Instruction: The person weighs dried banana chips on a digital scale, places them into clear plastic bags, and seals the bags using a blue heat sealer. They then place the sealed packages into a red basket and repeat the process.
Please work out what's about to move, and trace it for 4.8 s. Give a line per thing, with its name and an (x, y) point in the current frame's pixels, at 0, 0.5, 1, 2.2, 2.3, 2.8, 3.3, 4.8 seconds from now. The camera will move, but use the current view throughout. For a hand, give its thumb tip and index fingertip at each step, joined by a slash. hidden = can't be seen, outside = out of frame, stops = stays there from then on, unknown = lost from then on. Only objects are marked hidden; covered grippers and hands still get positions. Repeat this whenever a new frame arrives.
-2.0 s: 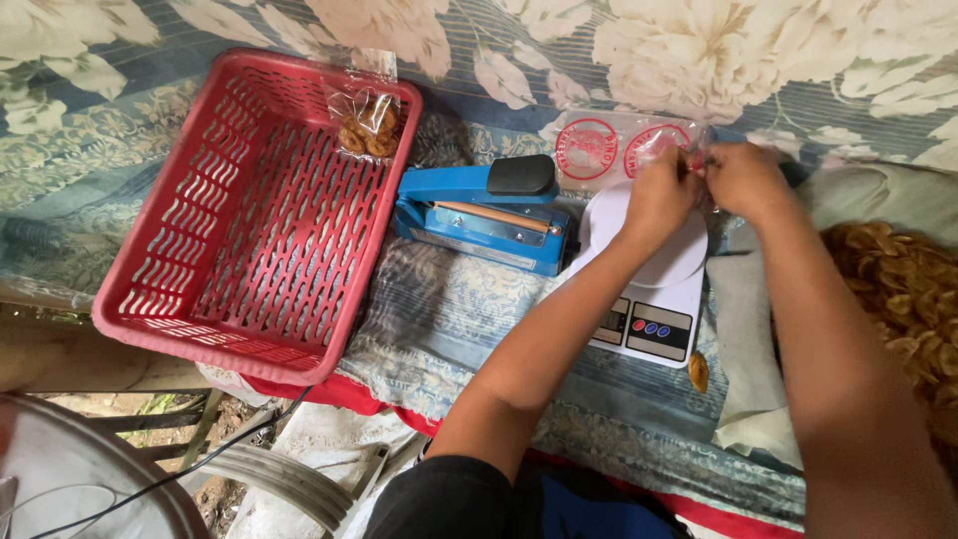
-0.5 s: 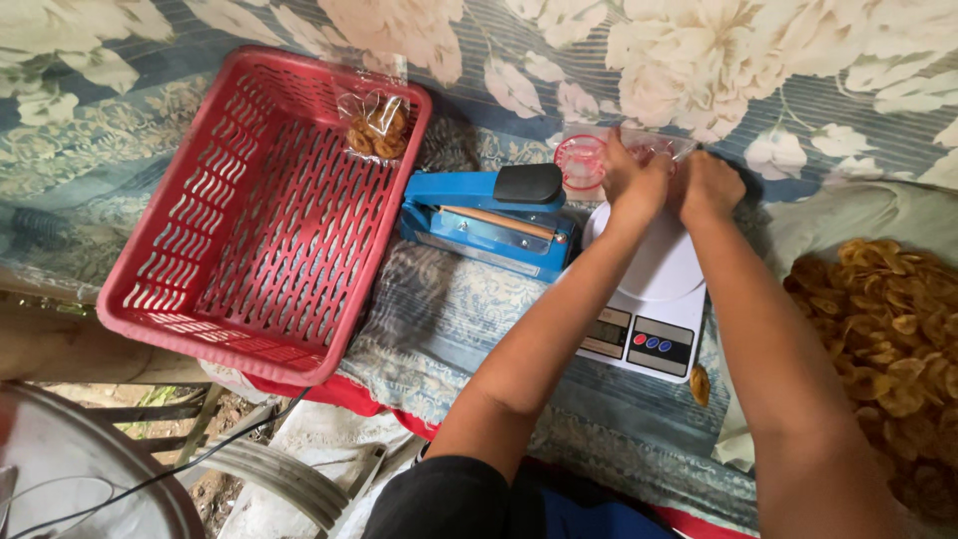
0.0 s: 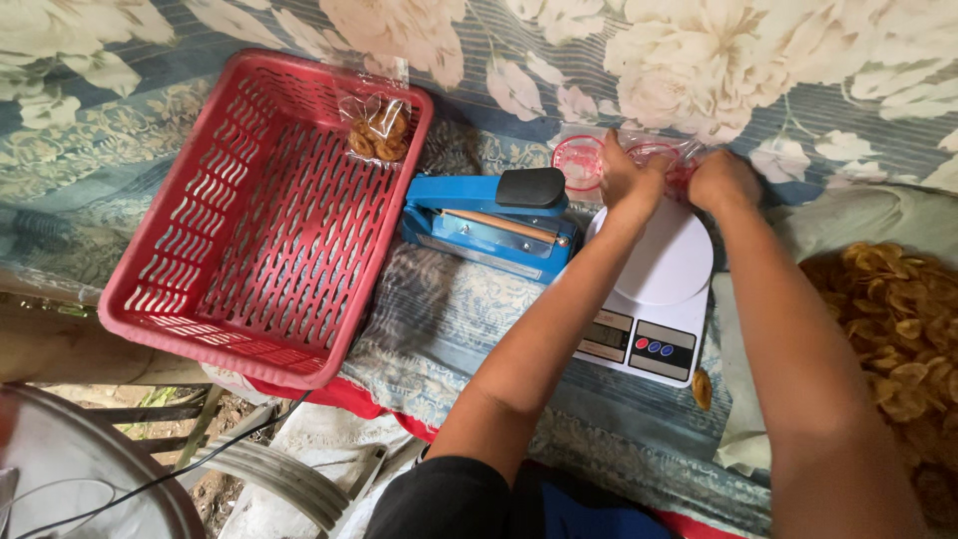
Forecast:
clear plastic bag: (677, 159) (756, 167) (847, 141) (708, 218) (708, 222) (705, 229) (735, 207) (731, 217)
left hand: (669, 156)/(607, 129) (669, 158)/(618, 126) (748, 170)/(709, 107) (711, 194)/(718, 191) (715, 194)/(715, 199) (724, 192)/(739, 184) (718, 197)/(710, 187) (716, 218)/(716, 181)
right hand: (675, 180)/(697, 176) (802, 169)/(819, 165) (954, 142)/(943, 148) (740, 195)/(737, 210) (737, 195)/(732, 215) (762, 188)/(774, 158) (779, 210)/(809, 158) (846, 285)/(844, 275)

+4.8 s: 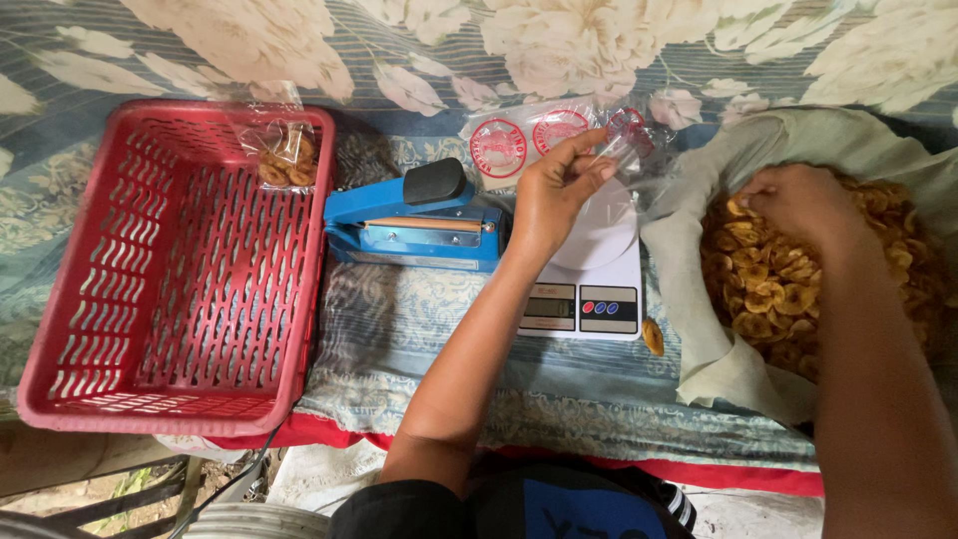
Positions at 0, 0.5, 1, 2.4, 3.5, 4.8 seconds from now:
clear plastic bag: (621, 168) (622, 172) (625, 172) (614, 186) (621, 180) (625, 194)
small banana chip: hidden (735, 204) hidden (593, 220) (594, 215) (600, 221)
left hand: (607, 171)/(601, 135) (616, 182)/(606, 146) (614, 179)/(605, 141) (603, 157)/(615, 144) (604, 152)/(615, 139) (616, 167)/(627, 143)
right hand: (750, 207)/(748, 197) (750, 204)/(747, 191) (751, 221)/(753, 211) (743, 147)/(742, 138) (722, 265)/(728, 256) (666, 158)/(680, 142)

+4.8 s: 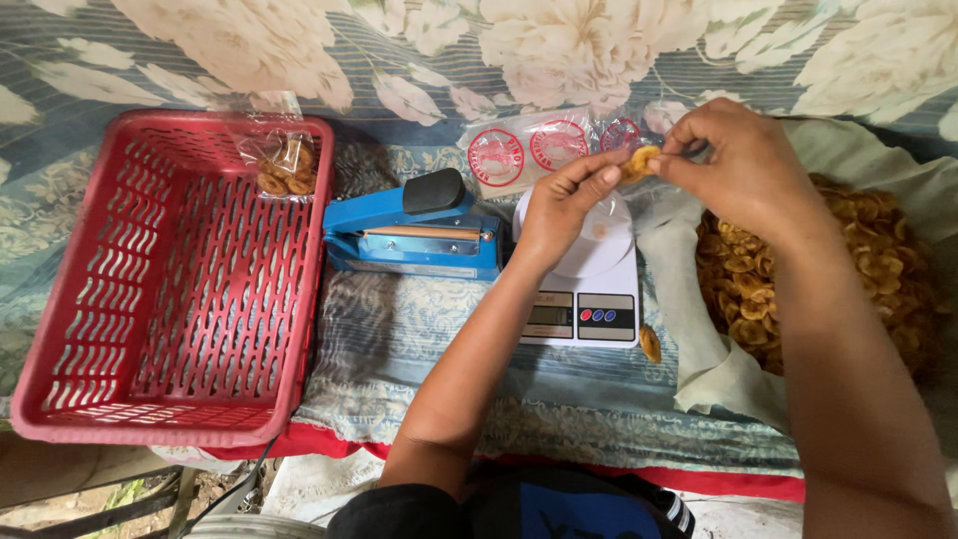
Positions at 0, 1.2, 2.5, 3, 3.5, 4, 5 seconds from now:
clear plastic bag: (621, 202) (626, 213) (646, 169) (641, 170) (638, 164) (625, 189) (622, 190)
banana chip: (641, 160) (637, 170) (648, 199) (641, 202) hidden hidden hidden
left hand: (612, 176)/(623, 153) (621, 187)/(628, 163) (626, 161)/(624, 122) (631, 130)/(616, 136) (620, 146)/(618, 130) (622, 141)/(617, 134) (615, 160)/(619, 141)
right hand: (661, 167)/(674, 152) (643, 188)/(652, 176) (672, 155)/(681, 154) (713, 142)/(711, 119) (781, 224)/(760, 203) (767, 201)/(771, 192) (730, 224)/(726, 211)

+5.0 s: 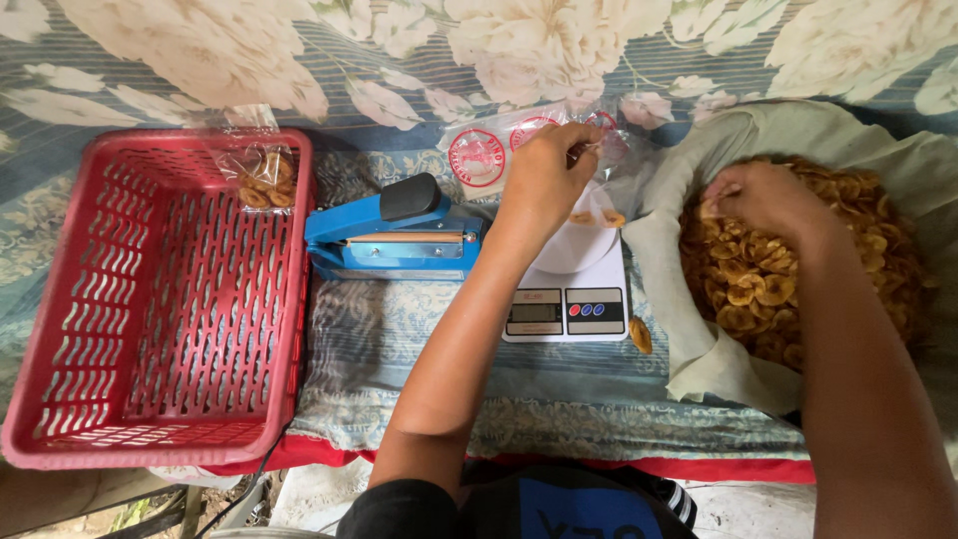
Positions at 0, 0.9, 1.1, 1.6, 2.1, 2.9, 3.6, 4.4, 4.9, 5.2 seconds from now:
banana chip: hidden hidden hidden (730, 198) (632, 144) hidden hidden hidden hidden hidden
right hand: (716, 211)/(711, 198) (683, 128)/(685, 113) (727, 187)/(727, 176) (738, 203)/(736, 193) (652, 145)/(654, 135) (711, 216)/(718, 196) (744, 115)/(750, 103) (718, 131)/(718, 120) (717, 207)/(722, 187) (749, 160)/(749, 149)

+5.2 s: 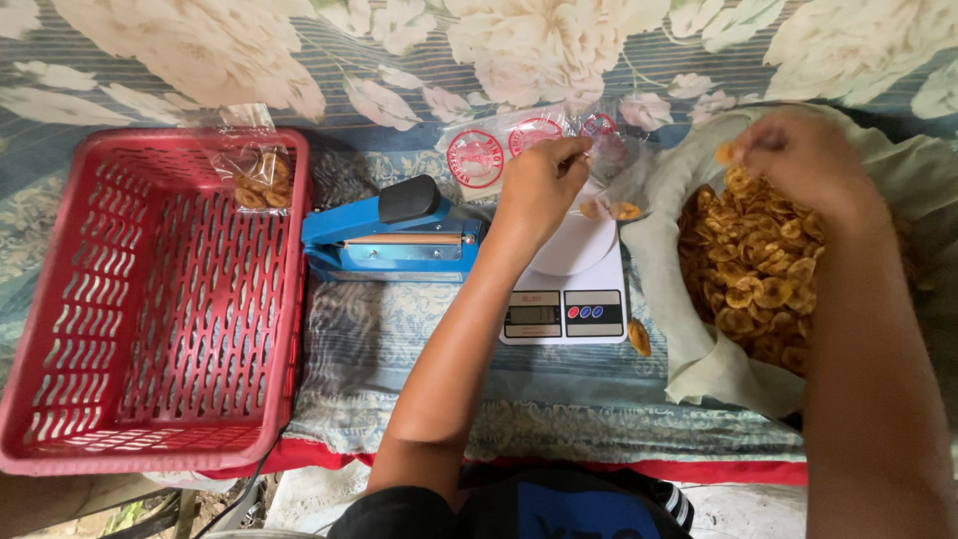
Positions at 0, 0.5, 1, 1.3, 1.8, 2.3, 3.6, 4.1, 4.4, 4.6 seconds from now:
banana chip: hidden hidden hidden hidden (732, 175) (753, 172) hidden hidden hidden hidden
banana chip: hidden hidden hidden hidden hidden hidden hidden (708, 132) (616, 149) (607, 144)
left hand: (585, 162)/(586, 142) (586, 164)/(587, 139) (575, 153)/(583, 129) (582, 149)/(589, 121) (592, 160)/(596, 131) stops
right hand: (745, 159)/(745, 148) (607, 166)/(606, 153) (633, 154)/(631, 145) (674, 135)/(663, 113) (733, 190)/(745, 158) (762, 162)/(763, 162) (720, 210)/(721, 186) (715, 129)/(710, 119) (628, 154)/(631, 137) (621, 153)/(634, 138)

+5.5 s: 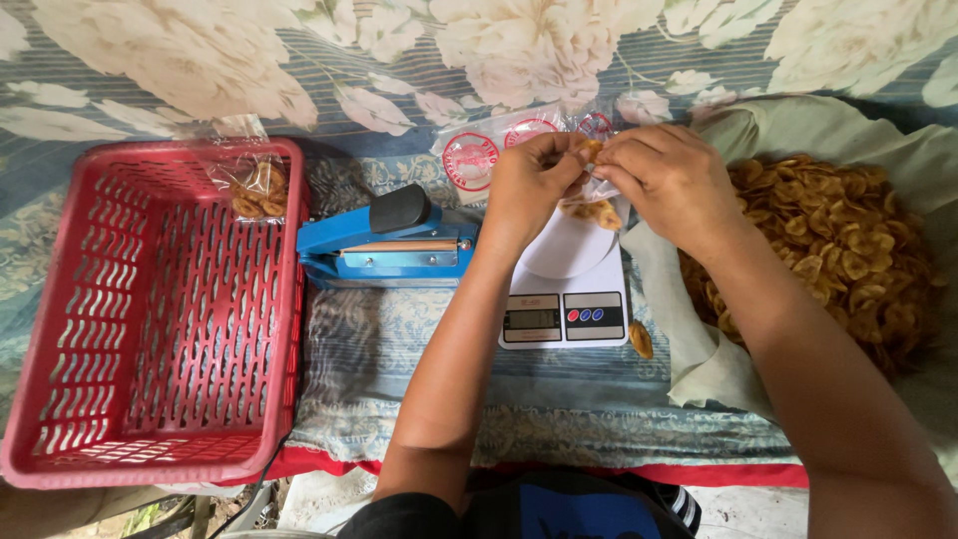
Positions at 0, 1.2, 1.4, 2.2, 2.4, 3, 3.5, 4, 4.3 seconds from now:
left hand: (583, 152)/(588, 147) (590, 163)/(595, 146) (590, 166)/(593, 148) stops
right hand: (599, 171)/(611, 155) (607, 154)/(603, 120) (604, 153)/(600, 120) (602, 159)/(601, 116) (600, 160)/(597, 123) (606, 158)/(598, 123) (612, 158)/(598, 121) (603, 162)/(596, 141) (677, 130)/(673, 120)

